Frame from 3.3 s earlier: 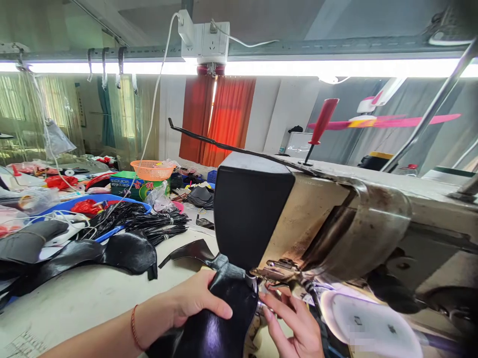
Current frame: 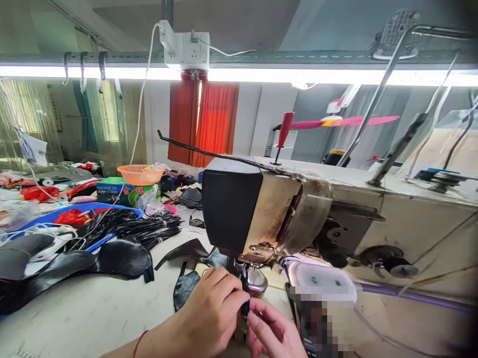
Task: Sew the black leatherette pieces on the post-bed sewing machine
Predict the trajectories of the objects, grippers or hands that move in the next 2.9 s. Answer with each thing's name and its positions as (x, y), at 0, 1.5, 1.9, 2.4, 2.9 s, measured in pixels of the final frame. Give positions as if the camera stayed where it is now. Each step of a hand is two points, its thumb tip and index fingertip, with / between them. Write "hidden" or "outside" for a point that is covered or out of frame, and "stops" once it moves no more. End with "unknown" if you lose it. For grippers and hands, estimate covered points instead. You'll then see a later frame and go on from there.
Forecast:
black leatherette shoe upper: (217, 293) (211, 285) (209, 284) (216, 281) (222, 277)
left hand: (234, 306)/(249, 300) (243, 287)/(233, 293) (236, 289)/(237, 294) (240, 288)/(242, 294) (240, 294)/(243, 298)

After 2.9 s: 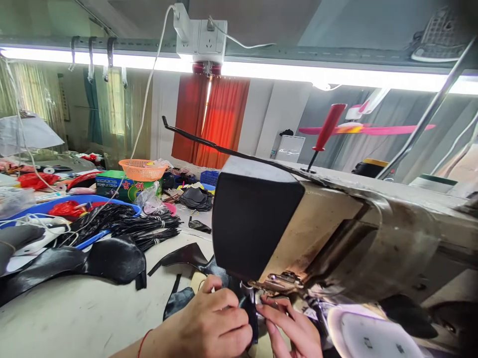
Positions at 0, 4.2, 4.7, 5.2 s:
black leatherette shoe upper: (224, 298) outside outside outside
left hand: (246, 327)/(249, 332) outside outside outside

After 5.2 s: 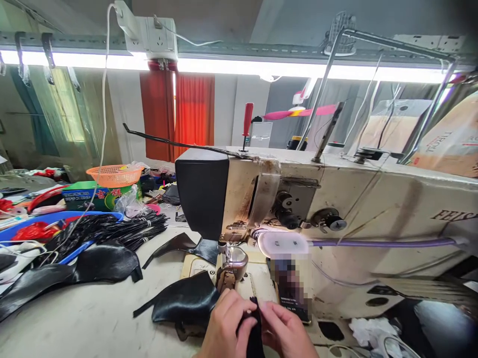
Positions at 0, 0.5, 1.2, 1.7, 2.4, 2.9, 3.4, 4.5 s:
black leatherette shoe upper: (218, 313) (213, 316) (214, 323) (211, 321) (208, 326) (215, 335) (210, 309) (217, 282)
left hand: (247, 314)/(255, 315) (242, 308)/(250, 307) (239, 313)/(243, 319) (235, 321)/(243, 320) (229, 320)/(241, 320) (228, 307)/(236, 305) (224, 274)/(223, 280) (227, 253)/(230, 248)
right hand: (259, 302)/(254, 317) (252, 316)/(248, 310) (250, 318)/(245, 326) (250, 325)/(243, 321) (250, 326)/(238, 317) (237, 301)/(239, 314) (241, 290)/(233, 280) (238, 273)/(227, 265)

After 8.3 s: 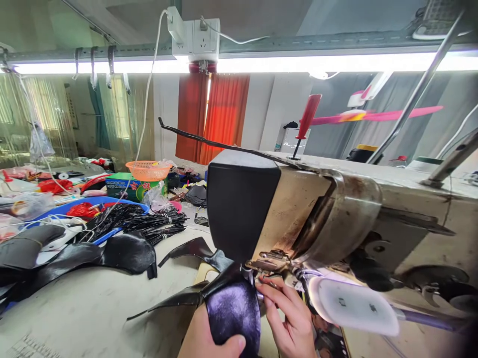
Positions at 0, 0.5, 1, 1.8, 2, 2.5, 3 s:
black leatherette shoe upper: (232, 310) (229, 310) (228, 295) (228, 286) (229, 284) (227, 276) (222, 270)
left hand: (232, 337)/(223, 301) (244, 346)/(242, 308) (241, 326)/(240, 298) (248, 306)/(239, 286) (248, 303)/(239, 284) (245, 292)/(237, 282) (243, 279)/(237, 276)

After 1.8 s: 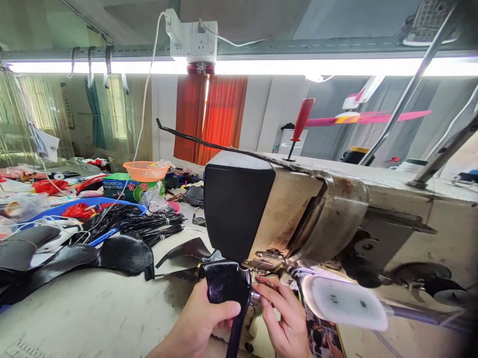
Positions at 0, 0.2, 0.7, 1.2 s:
black leatherette shoe upper: (226, 286) (226, 285) (224, 277) (219, 271)
left hand: (244, 306)/(236, 287) (245, 303)/(236, 285) (242, 293)/(234, 283) (240, 280)/(234, 276)

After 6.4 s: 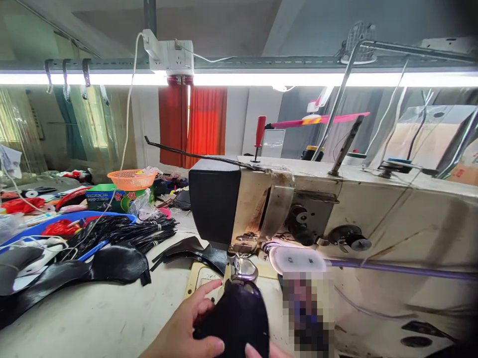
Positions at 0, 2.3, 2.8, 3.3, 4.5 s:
black leatherette shoe upper: (235, 320) (207, 292) (207, 297) (203, 301) (212, 296)
left hand: (221, 346)/(225, 287) (232, 267)/(233, 262) unknown

